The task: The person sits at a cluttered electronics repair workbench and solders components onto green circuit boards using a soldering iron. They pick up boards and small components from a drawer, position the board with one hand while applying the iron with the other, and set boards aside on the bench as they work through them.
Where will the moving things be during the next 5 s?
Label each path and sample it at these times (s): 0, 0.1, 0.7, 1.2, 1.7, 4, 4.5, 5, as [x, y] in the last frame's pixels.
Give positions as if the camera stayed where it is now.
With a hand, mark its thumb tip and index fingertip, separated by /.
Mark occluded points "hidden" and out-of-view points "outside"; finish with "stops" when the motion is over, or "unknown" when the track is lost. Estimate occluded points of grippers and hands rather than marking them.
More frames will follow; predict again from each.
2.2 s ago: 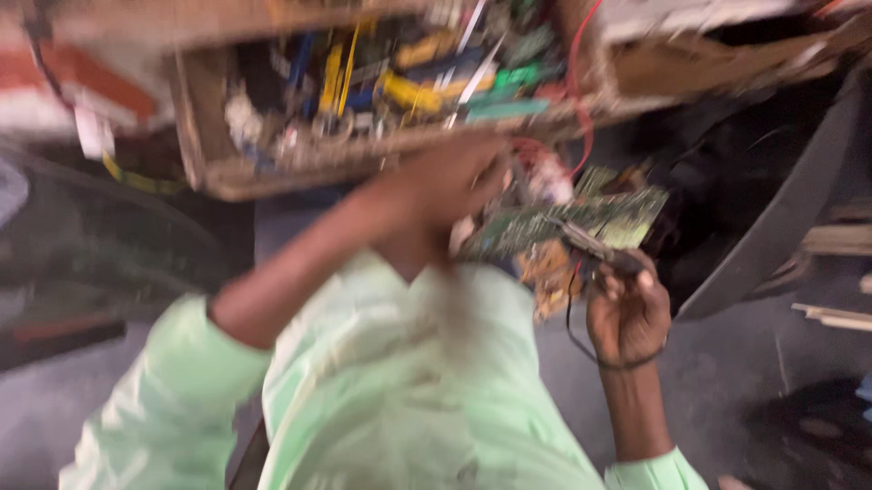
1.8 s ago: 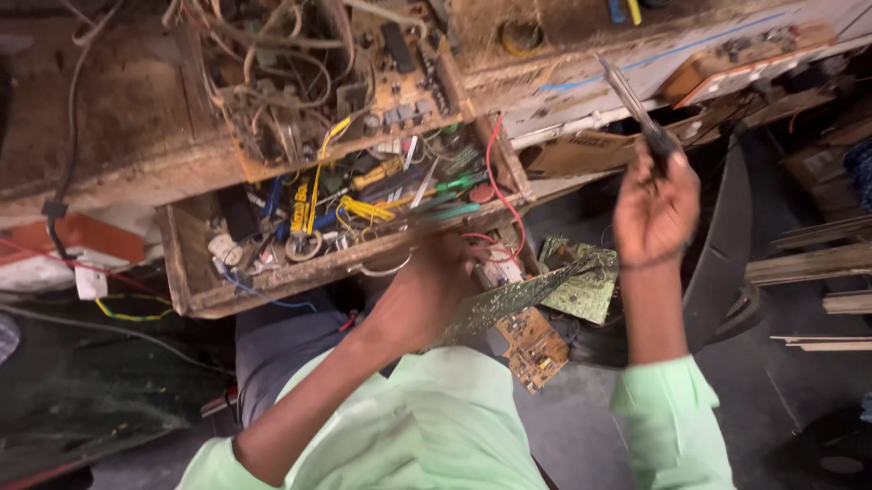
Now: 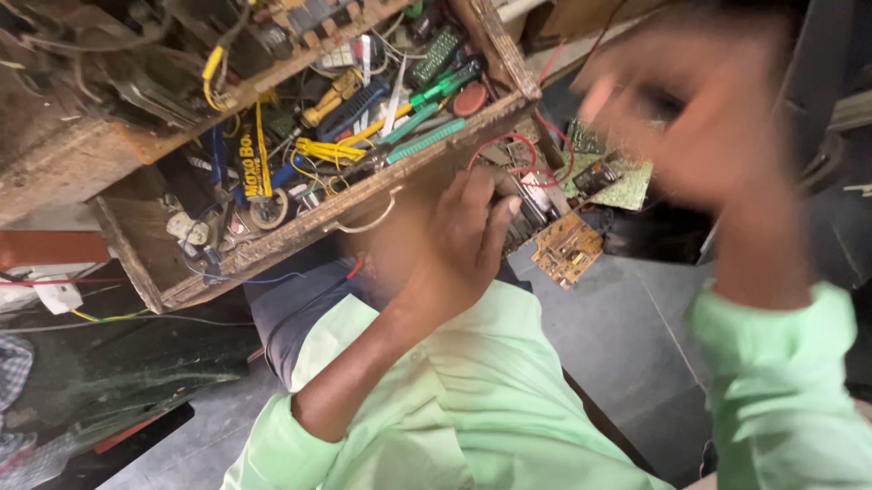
small green salvage circuit board: [529, 204] [523, 218] [520, 228] [513, 231] [515, 232] hidden hidden hidden

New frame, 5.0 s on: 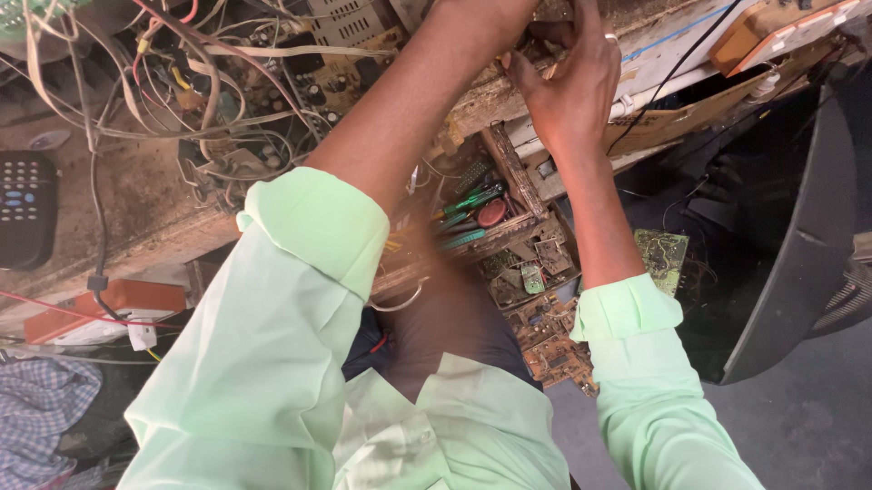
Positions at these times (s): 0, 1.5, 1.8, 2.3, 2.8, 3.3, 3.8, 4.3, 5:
tiny electronic component with metal legs: hidden [226, 249] [224, 251] [235, 228] [237, 224] [245, 221] [234, 226] [229, 231] [218, 239]
left hand: [545, 4]/[542, 1] [277, 271]/[269, 247] [294, 254]/[284, 224] [298, 253]/[276, 214] [310, 247]/[287, 206] [307, 248]/[283, 208] [308, 253]/[280, 209] [307, 253]/[276, 209] [286, 258]/[268, 224]
right hand: [514, 61]/outside [235, 237]/[213, 229] [232, 242]/[214, 243] [256, 228]/[230, 229] [262, 226]/[234, 226] [271, 223]/[243, 223] [258, 229]/[230, 227] [251, 234]/[224, 229] [234, 235]/[216, 237]

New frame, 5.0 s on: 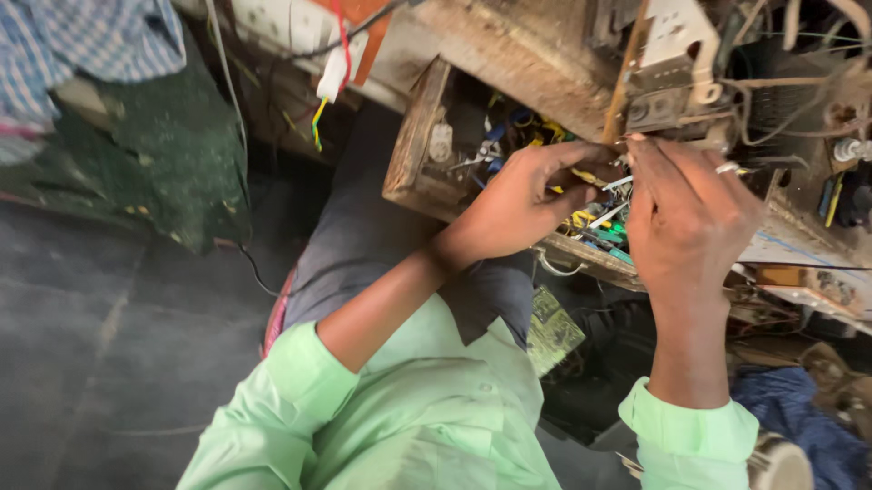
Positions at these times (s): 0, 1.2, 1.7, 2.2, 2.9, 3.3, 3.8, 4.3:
large green and brown circuit board with heat sinks and wires: [715, 84] [703, 130] [707, 129] [709, 129] [702, 107] [702, 110] [700, 111] [708, 106]
left hand: [589, 191]/[614, 156] [614, 159]/[639, 144] [581, 146]/[633, 143] [603, 155]/[644, 143] [598, 155]/[611, 101] [597, 156]/[606, 106] [597, 155]/[607, 107] [583, 152]/[632, 135]
right hand: [647, 160]/[640, 148] [707, 232]/[713, 227] [720, 245]/[734, 231] [664, 207]/[677, 202] [627, 151]/[642, 153] [628, 155]/[643, 149] [629, 156]/[644, 149] [632, 162]/[642, 152]

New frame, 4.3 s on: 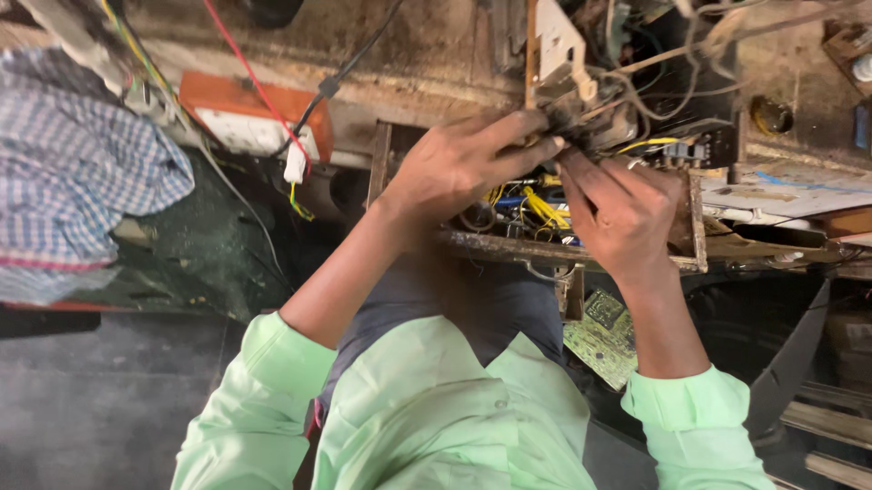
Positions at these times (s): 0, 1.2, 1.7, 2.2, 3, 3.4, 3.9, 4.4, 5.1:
large green and brown circuit board with heat sinks and wires: [629, 88] [737, 41] [736, 26] [740, 27] [684, 26] [672, 29] stops
left hand: [510, 166]/[544, 141] [585, 29]/outside outside outside outside outside outside stops
right hand: [565, 161]/[566, 150] outside/[823, 157] outside/[828, 148] outside outside [668, 213]/[712, 195] [660, 196]/[691, 172] [684, 199]/[734, 171] [661, 204]/[704, 178]

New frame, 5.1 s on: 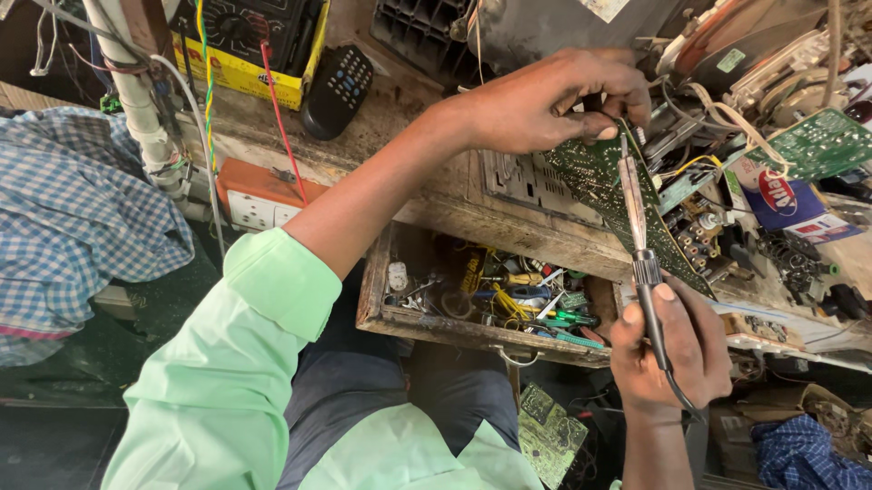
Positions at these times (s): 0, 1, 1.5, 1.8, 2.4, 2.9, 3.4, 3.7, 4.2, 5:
soldering iron with black handle: [644, 261] [637, 264] [633, 264] [637, 264] [628, 267] stops
left hand: [621, 139]/[636, 120] [624, 139]/[642, 122] [624, 136]/[639, 125] [625, 138]/[641, 122] [600, 139]/[647, 123] stops
right hand: [637, 306]/[664, 289] [627, 304]/[656, 291] [623, 303]/[652, 291] [633, 303]/[663, 292] [616, 301]/[638, 293] [620, 305]/[641, 293] [613, 300]/[633, 286] [618, 305]/[638, 290] [615, 305]/[638, 290] [612, 306]/[631, 294]

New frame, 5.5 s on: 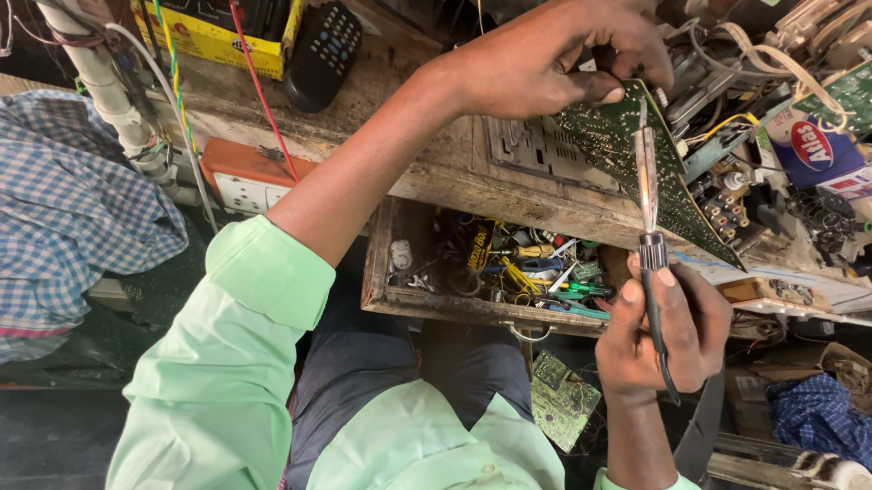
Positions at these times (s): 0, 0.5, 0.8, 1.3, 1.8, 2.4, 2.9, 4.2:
soldering iron with black handle: [651, 245] [641, 246] [653, 246] [625, 248] [627, 249] [637, 252] [631, 250] [617, 255]
large green and brown circuit board with heat sinks and wires: [650, 163] [657, 166] [667, 168] [672, 166] [671, 166] [672, 168] [672, 168] [686, 172]
left hand: [612, 98]/[655, 77] [614, 102]/[658, 85] [605, 103]/[662, 85] [609, 107]/[666, 91] [606, 110]/[669, 89] [605, 109]/[662, 91] [606, 109]/[673, 88] [606, 111]/[663, 96]
right hand: [641, 283]/[665, 267] [626, 287]/[651, 271] [634, 286]/[672, 270] [603, 282]/[628, 269] [605, 285]/[633, 273] [623, 290]/[654, 272] [611, 287]/[642, 274] [598, 289]/[628, 280]

